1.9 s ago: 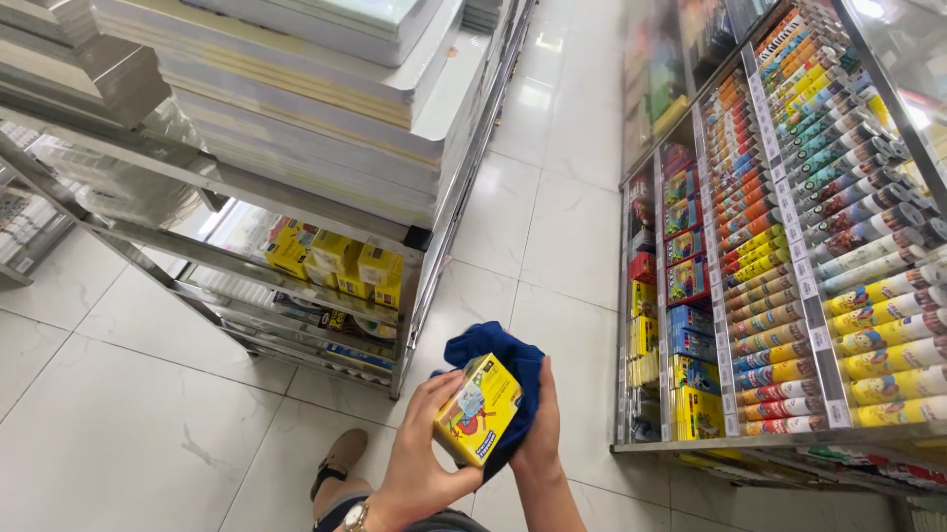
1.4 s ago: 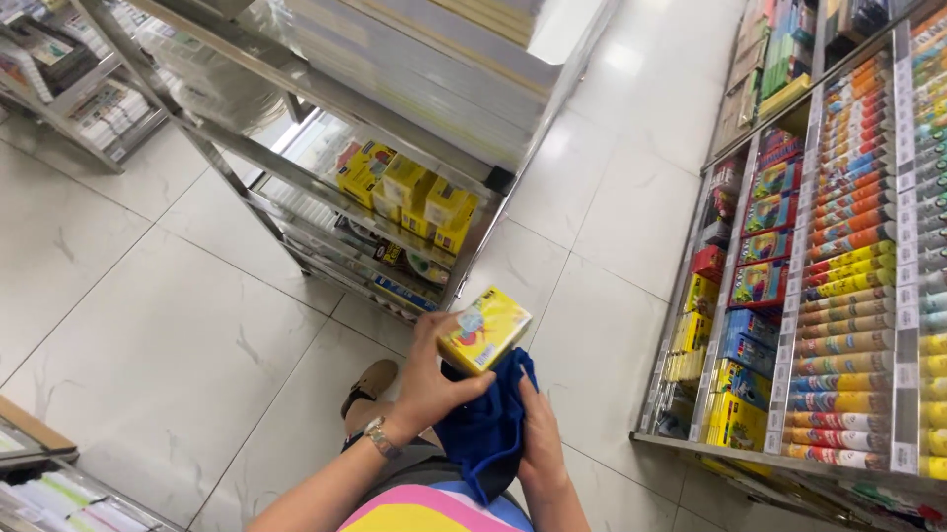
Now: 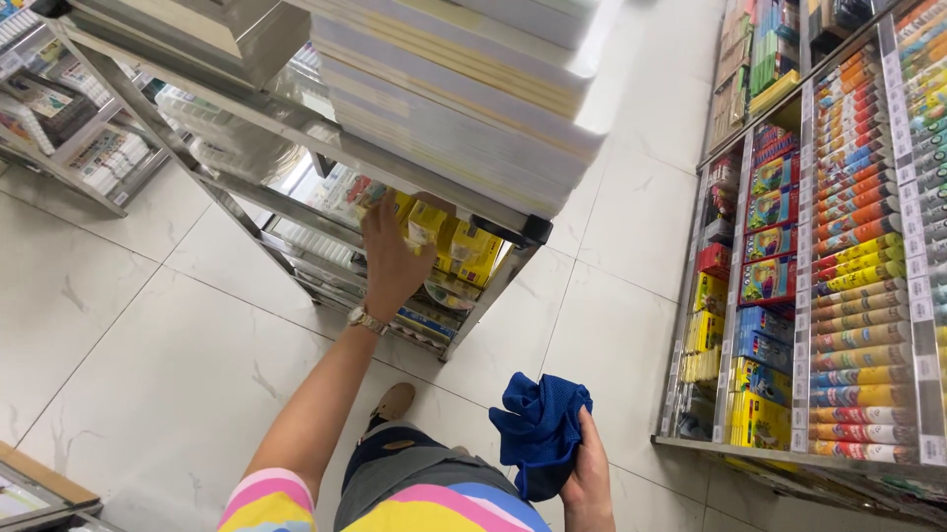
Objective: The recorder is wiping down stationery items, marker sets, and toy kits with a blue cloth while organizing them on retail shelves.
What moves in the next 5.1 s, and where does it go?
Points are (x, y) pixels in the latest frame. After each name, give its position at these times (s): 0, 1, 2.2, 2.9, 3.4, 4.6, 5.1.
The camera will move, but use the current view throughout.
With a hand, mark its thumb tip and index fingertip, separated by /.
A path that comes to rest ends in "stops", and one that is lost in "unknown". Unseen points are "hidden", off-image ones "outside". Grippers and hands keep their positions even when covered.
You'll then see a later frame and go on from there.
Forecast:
blue cloth: (542, 429) (509, 376) (589, 381) (579, 444) (572, 461) (563, 469) (592, 415)
yellow carton box: (394, 211) (535, 362) (578, 416) (548, 446) (414, 226) (424, 229) (424, 229)
yellow carton box: (473, 248) (473, 248) (473, 248) (473, 248) (473, 248) (459, 253) (530, 403)
left hand: (419, 241)/(383, 187) (480, 411)/(460, 363) (570, 461)/(550, 406) (520, 458)/(522, 416) (422, 254)/(388, 227) (465, 278)/(436, 257) (501, 432)/(498, 383)
right hand: (584, 409)/(558, 398) (500, 426)/(509, 376) (593, 417)/(569, 384) (604, 414)/(576, 413) (608, 428)/(580, 422) (608, 444)/(571, 434) (595, 438)/(578, 405)

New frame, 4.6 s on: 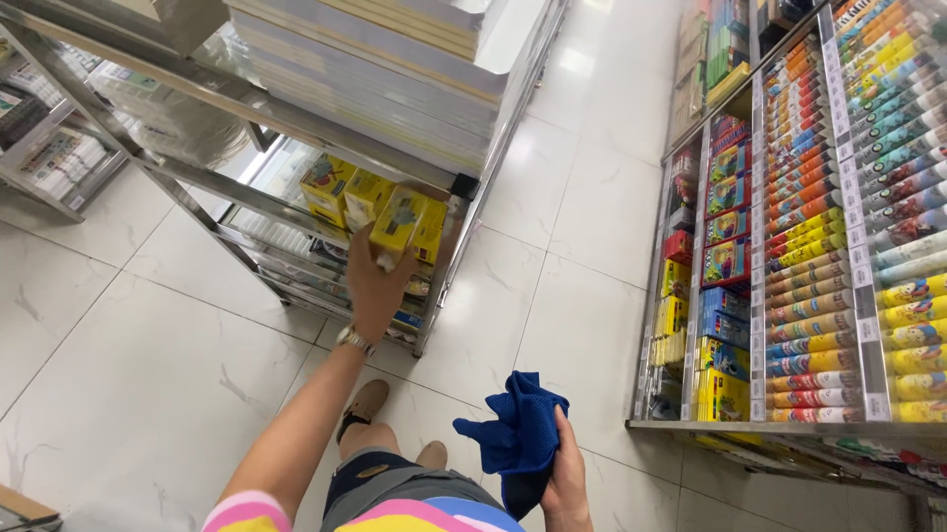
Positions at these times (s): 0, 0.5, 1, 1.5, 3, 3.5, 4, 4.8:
blue cloth: (518, 436) (535, 373) (527, 381) (577, 395) (621, 482) (633, 430) (646, 379) (658, 310)
yellow carton box: (400, 223) (467, 358) (494, 407) (557, 435) (407, 223) (398, 215) hidden hidden
large paint pot set: hidden hidden hidden hidden hidden hidden (523, 108) (508, 88)
left hand: (411, 251)/(381, 231) (445, 395)/(439, 344) (497, 447)/(497, 395) (538, 477)/(537, 413) (415, 240)/(382, 217) (413, 219)/(369, 210) (548, 260)/(528, 222) (510, 101)/(453, 103)
right hand: (561, 408)/(526, 402) (537, 394)/(522, 366) (516, 403)/(516, 369) (614, 418)/(577, 385) (676, 491)/(640, 462) unknown

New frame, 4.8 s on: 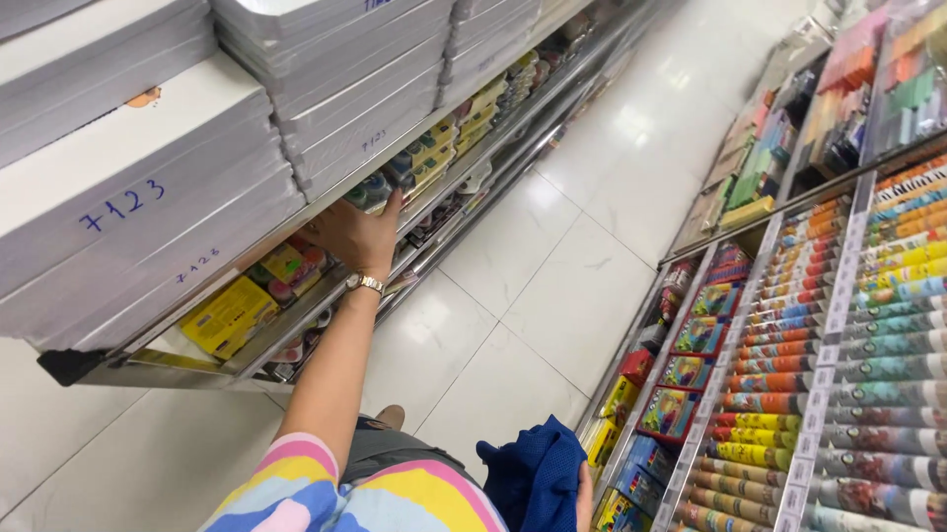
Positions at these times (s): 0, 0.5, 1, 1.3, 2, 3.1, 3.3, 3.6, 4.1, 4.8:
blue cloth: (533, 476) (571, 411) (530, 321) (555, 330) (600, 366) (607, 351) (610, 348) (593, 341) (570, 317) (539, 306)
large paint pot set: (377, 185) (368, 268) (539, 386) (563, 397) (618, 368) (617, 354) (539, 320) (396, 228) hidden hidden
left hand: (399, 193)/(317, 176) (397, 295)/(329, 266) (548, 388)/(521, 331) (575, 396)/(539, 338) (605, 413)/(568, 343) (600, 379)/(564, 331) (534, 346)/(488, 312) (398, 256)/(344, 232) (254, 192)/(221, 164) (422, 162)/(387, 143)
right hand: (586, 465)/(560, 446) (610, 371)/(576, 364) (539, 361)/(526, 338) (561, 373)/(545, 347) (600, 329)/(567, 307) (616, 323)/(590, 314) (627, 310)/(592, 312) (613, 304)/(584, 308) (594, 285)/(568, 289) (559, 267)/(535, 275)

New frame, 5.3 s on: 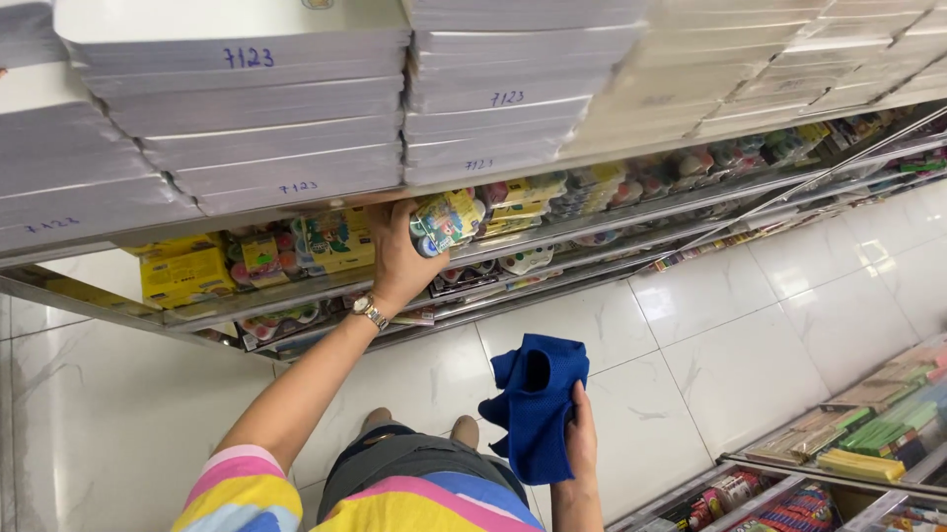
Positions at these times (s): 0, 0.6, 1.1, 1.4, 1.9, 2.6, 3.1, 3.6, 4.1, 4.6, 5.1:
blue cloth: (536, 402) (565, 315) (589, 328) (589, 352) (615, 368) (580, 406) (585, 427) (583, 435) (576, 439) (593, 454) (637, 372)
large paint pot set: (447, 220) (526, 360) (542, 384) (541, 400) (589, 358) (441, 227) (432, 210) (440, 208) (429, 205) stops
left hand: (445, 250)/(417, 204) (549, 373)/(546, 316) (550, 404)/(534, 335) (555, 410)/(551, 350) (575, 403)/(559, 331) (452, 257)/(415, 213) (433, 231)/(400, 190) (442, 224)/(415, 184) (512, 210)/(501, 172) (529, 219)/(517, 183) (599, 387)/(603, 334)
right hand: (581, 385)/(548, 373) (541, 356)/(551, 310) (547, 373)/(557, 329) (552, 373)/(564, 333) (639, 325)/(605, 295) (558, 380)/(563, 362) (576, 403)/(587, 385) (568, 410)/(576, 395) (553, 419)/(567, 402) (573, 432)/(594, 416) (618, 401)/(639, 366)

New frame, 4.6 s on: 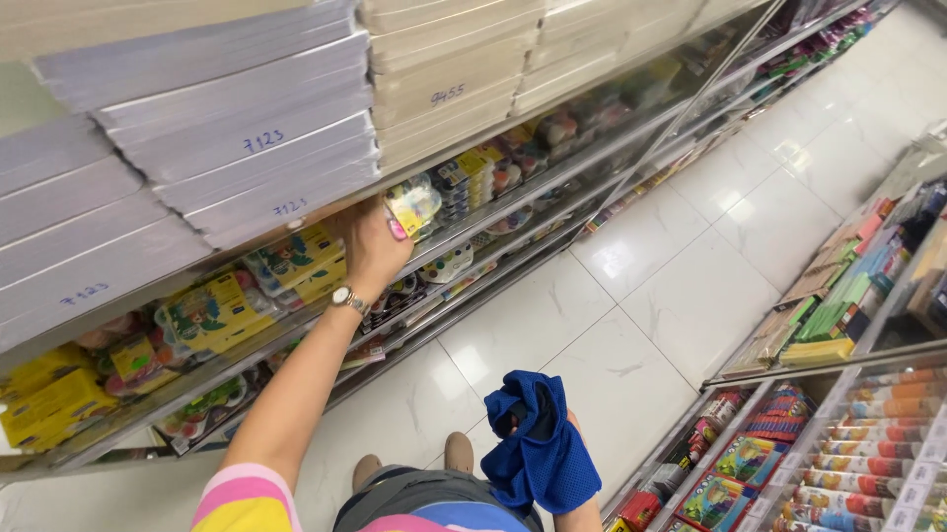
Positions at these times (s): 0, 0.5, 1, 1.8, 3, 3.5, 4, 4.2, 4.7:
blue cloth: (539, 440) (533, 354) (551, 359) (609, 342) hidden hidden (618, 362) (619, 341) (572, 227)
large paint pot set: (410, 207) hidden hidden (607, 362) (399, 199) (394, 206) stops
small paint pot set: (462, 168) (462, 168) (462, 168) (462, 168) (462, 168) (462, 168) (467, 165) (487, 176) (589, 203)
left hand: (407, 235)/(385, 204) (505, 380)/(491, 329) (531, 407)/(510, 346) (590, 400)/(559, 345) (379, 230)/(360, 201) (453, 212)/(429, 182) (450, 177)/(440, 165) (482, 199)/(462, 173) (571, 256)/(560, 206)
right hand: (513, 426)/(531, 403) (523, 388)/(533, 347) (517, 389)/(521, 344) (634, 336)/(609, 311) unknown

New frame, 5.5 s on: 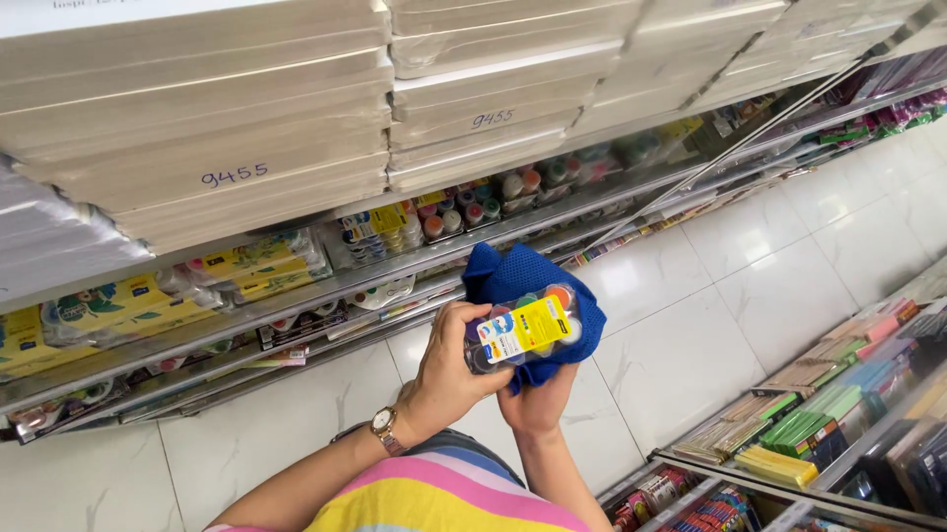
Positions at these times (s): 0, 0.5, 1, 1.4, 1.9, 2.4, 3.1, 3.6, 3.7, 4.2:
blue cloth: (536, 296) (512, 327) (541, 359) (538, 353) (555, 353) (582, 340) (568, 305) (599, 290) (615, 270) (571, 357)
small paint pot set: (522, 328) (423, 247) (388, 215) stops
small paint pot set: hidden hidden hidden hidden hidden hidden (595, 267) (592, 341) (603, 323) (586, 302)
left hand: (507, 365)/(483, 306) (425, 287)/(399, 241) (381, 239)/(359, 207) (396, 212)/(369, 201) (329, 171)/(304, 146) (325, 173)/(303, 148) (558, 323)/(550, 256) (584, 351)/(587, 275) (591, 356)/(588, 279) (576, 340)/(553, 279)
right hand: (574, 328)/(541, 295) (540, 315)/(527, 296) (565, 348)/(552, 341) (559, 339)/(548, 332) (575, 340)/(565, 332) (602, 324)/(589, 318) (563, 337)/(567, 295) (588, 336)/(586, 291) (606, 312)/(599, 280) (612, 309)/(581, 289)

